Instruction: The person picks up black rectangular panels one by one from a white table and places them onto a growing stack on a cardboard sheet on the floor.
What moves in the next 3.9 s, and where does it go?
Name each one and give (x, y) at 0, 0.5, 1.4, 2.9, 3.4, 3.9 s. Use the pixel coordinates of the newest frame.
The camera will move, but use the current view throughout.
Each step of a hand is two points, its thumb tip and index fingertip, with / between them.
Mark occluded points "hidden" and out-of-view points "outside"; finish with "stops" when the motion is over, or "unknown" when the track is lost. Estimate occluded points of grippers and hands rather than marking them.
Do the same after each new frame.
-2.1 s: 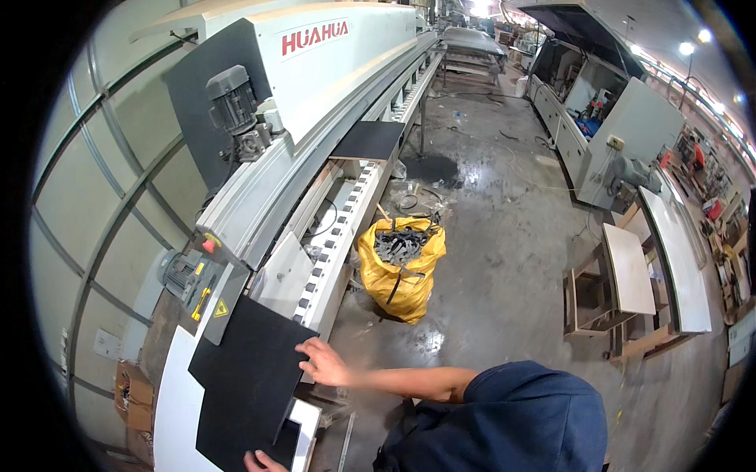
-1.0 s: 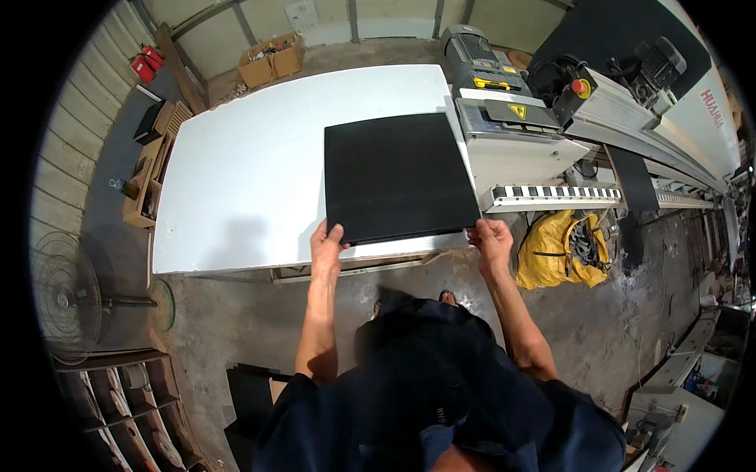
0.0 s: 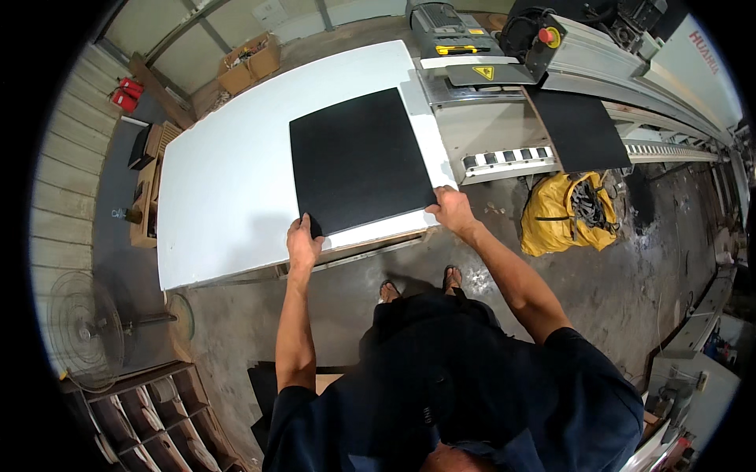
black rectangular panel: (579, 130) (579, 130) (443, 133) (353, 161) stops
left hand: (320, 238)/(305, 214) (308, 243)/(296, 218) (366, 239)/(376, 234) (316, 241)/(302, 216) (319, 239)/(301, 218) (321, 236)/(301, 218)
right hand: (430, 208)/(438, 198) (433, 216)/(438, 197) (502, 182)/(500, 178) (435, 212)/(438, 190) stops

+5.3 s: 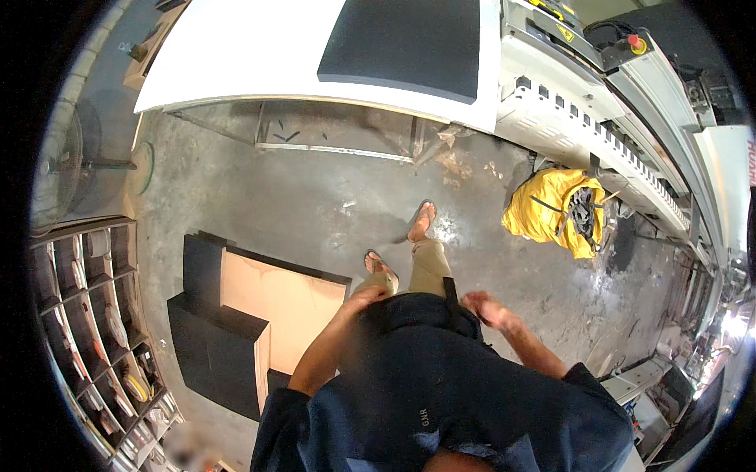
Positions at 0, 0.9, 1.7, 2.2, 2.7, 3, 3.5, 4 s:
left hand: (390, 298)/(390, 295) (374, 226)/(376, 225) (377, 226)/(379, 226) (370, 233)/(374, 233) (363, 233)/(366, 233) (372, 232)/(375, 233) (376, 230)/(376, 225) (374, 236)/(378, 238)
right hand: (467, 300)/(465, 304) (417, 214)/(410, 218) (426, 202)/(420, 208) (428, 205)/(422, 211) (422, 204)/(417, 210) (427, 208)/(420, 213) (433, 212)/(426, 217) (426, 218)/(421, 225)

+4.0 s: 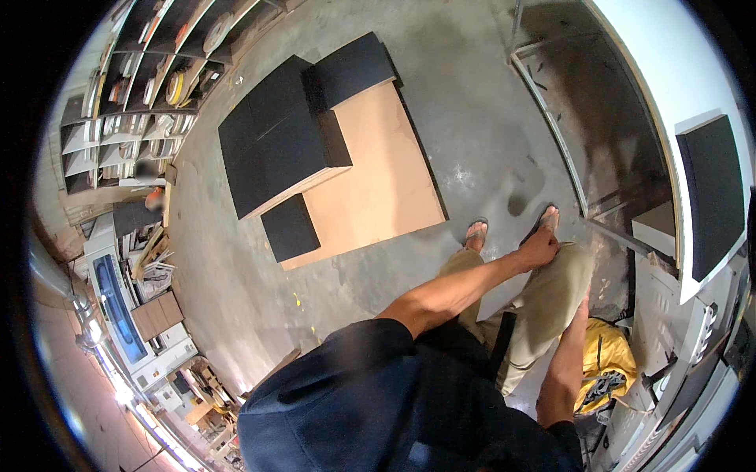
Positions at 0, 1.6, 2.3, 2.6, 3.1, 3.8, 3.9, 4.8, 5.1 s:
black rectangular panel: hidden (719, 305) (730, 299) (725, 279) (719, 196) (714, 189) (713, 191) (709, 185) (707, 185)
stack of black panels: (711, 196) (711, 196) (711, 196) (711, 196) (711, 196) (720, 192) (719, 193) (726, 203) (726, 206)
left hand: (557, 246)/(554, 248) (555, 246)/(550, 250) (718, 259)/(710, 245) (710, 249)/(699, 217) (690, 146)/(687, 123) (677, 149)/(691, 131) (676, 151)/(693, 132) (670, 149)/(691, 127) (668, 153)/(690, 127)
right hand: (580, 275)/(569, 273) (562, 291)/(558, 289) (681, 363)/(679, 343) (684, 361)/(680, 360) (696, 285)/(690, 285) (689, 268)/(693, 274) (684, 270)/(694, 275) (682, 266)/(689, 275) (679, 266)/(684, 275)

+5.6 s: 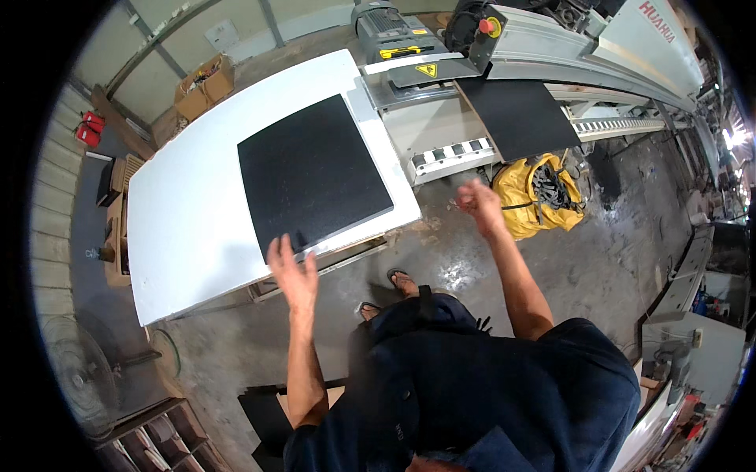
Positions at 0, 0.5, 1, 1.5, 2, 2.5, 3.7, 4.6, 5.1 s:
black rectangular panel: (520, 116) (460, 128) (360, 153) (268, 193) hidden hidden hidden hidden hidden
stack of black panels: (312, 176) (312, 176) (312, 176) (312, 176) (309, 173) (318, 222) (274, 178) (254, 182) (303, 170)
left hand: (309, 255)/(285, 237) (428, 192)/(416, 181) (378, 183)/(376, 181) (266, 242)/(268, 239) (264, 209)/(259, 215) (283, 261)/(279, 262) (245, 239)/(226, 218) (202, 227)/(187, 208) (218, 242)/(211, 226)
right hand: (475, 182)/(466, 185) (479, 157)/(477, 165) (464, 172)/(455, 174) (406, 180)/(404, 174) (379, 152)/(391, 150) (398, 203)/(407, 209) (364, 156)/(370, 124) (376, 134)/(370, 128) (392, 91)/(375, 81)

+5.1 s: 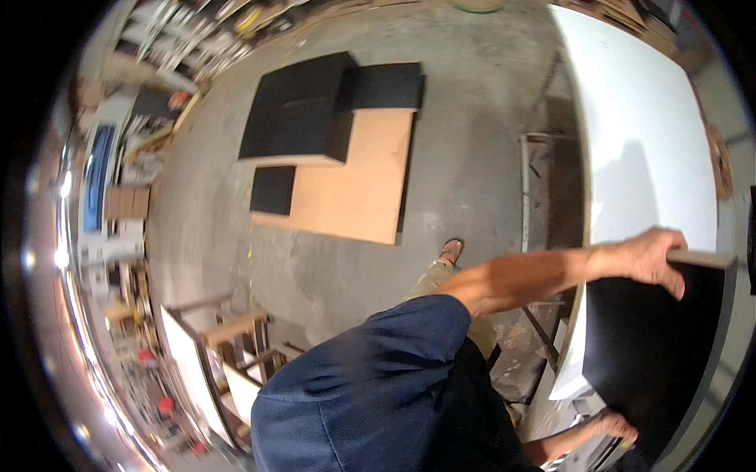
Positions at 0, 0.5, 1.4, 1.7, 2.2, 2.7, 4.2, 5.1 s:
stack of black panels: (652, 354) (435, 289) (232, 253) (222, 229) (250, 204) (267, 191) (261, 191) (275, 197)
left hand: (679, 301)/(680, 256) (369, 264)/(370, 243) (214, 263)/(226, 270) (207, 236)/(216, 242) (239, 196)/(246, 201) (255, 181)/(260, 187) (248, 189)/(252, 194) (258, 220)/(264, 223)
right hand: (641, 431)/(655, 415) (566, 308)/(568, 286) (241, 214)/(258, 217) (236, 202)/(252, 206) (265, 190)/(279, 200) (285, 178)/(297, 189) (274, 183)/(285, 188) (273, 183)/(280, 173)

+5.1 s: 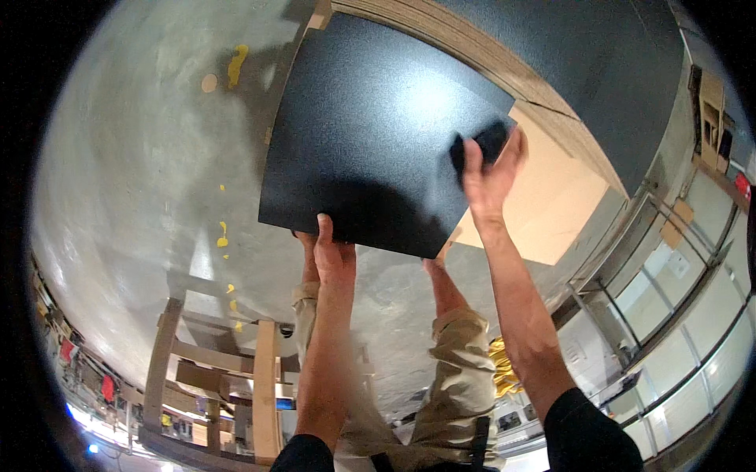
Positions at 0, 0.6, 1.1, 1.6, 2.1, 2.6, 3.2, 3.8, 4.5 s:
stack of black panels: (378, 136) (396, 123) (404, 130) (401, 130) (399, 125) stops
left hand: (325, 216)/(315, 205) (316, 196)/(287, 188) (325, 97)/(305, 103) (320, 100)/(297, 105) (320, 341)/(304, 325) (371, 341)/(355, 337) (405, 343)/(390, 338) (394, 345)/(379, 341) (400, 348)/(385, 341)
right hand: (467, 143)/(512, 130) (497, 134)/(484, 145) (486, 133)/(481, 141) (489, 133)/(480, 143) (462, 311)/(462, 312) (460, 307)/(460, 304) (456, 313)/(458, 308) (445, 312)/(449, 309) (452, 322)/(452, 316)

